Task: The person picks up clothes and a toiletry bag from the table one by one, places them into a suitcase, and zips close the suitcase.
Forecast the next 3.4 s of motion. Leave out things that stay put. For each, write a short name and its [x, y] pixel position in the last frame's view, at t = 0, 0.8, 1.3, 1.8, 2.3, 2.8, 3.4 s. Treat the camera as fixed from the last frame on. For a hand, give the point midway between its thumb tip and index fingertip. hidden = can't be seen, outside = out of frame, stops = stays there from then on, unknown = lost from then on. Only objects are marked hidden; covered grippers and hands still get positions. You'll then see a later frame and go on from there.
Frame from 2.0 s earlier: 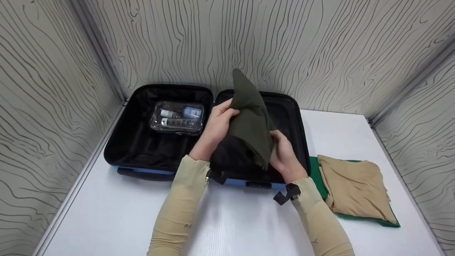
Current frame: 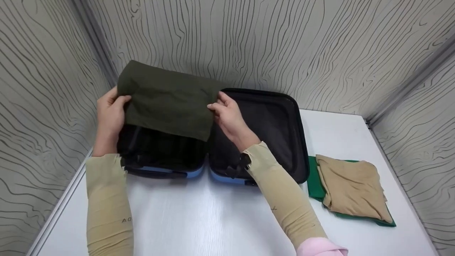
olive green folded garment: hidden [158, 129] [160, 138] [161, 142] [166, 142] stops

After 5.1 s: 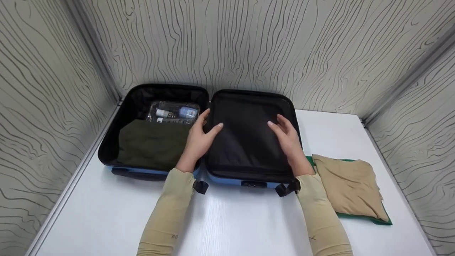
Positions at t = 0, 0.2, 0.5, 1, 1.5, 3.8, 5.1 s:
left hand: [220, 122] [227, 125] [238, 130] [264, 138] [303, 156] [333, 204] [334, 204]
right hand: [280, 125] [287, 126] [299, 128] [322, 132] [337, 138] unknown

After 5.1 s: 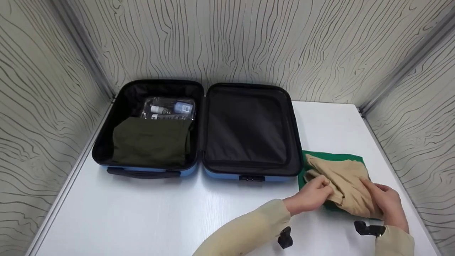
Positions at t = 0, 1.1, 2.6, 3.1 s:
tan folded garment: [344, 185] [339, 187] [336, 146] [322, 136]
left hand: [332, 196] [327, 196] [320, 148] [305, 139]

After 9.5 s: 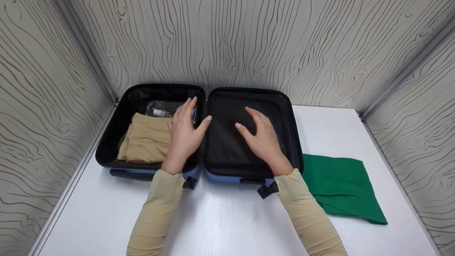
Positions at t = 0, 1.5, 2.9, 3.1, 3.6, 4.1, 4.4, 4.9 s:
left hand: [208, 113] [251, 131] [310, 146] [323, 155] [336, 182] [318, 187] [320, 192] [316, 196]
right hand: [247, 123] [325, 134] [359, 159] [363, 162] [370, 172] [375, 187] [374, 193] [366, 193]

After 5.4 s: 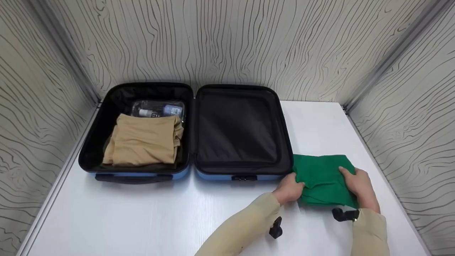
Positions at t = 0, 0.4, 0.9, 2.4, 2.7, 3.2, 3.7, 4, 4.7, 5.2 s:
bright green folded garment: [325, 181] [333, 172] [334, 163] [302, 136] [293, 132] [276, 121] [257, 115] [245, 109] [207, 96] [168, 97]
left hand: [307, 186] [319, 181] [318, 167] [285, 132] [275, 125] [257, 114] [237, 107] [224, 100] [184, 88] [142, 85]
right hand: [351, 175] [359, 170] [360, 162] [328, 130] [320, 124] [307, 115] [289, 111] [279, 104] [245, 94] [213, 99]

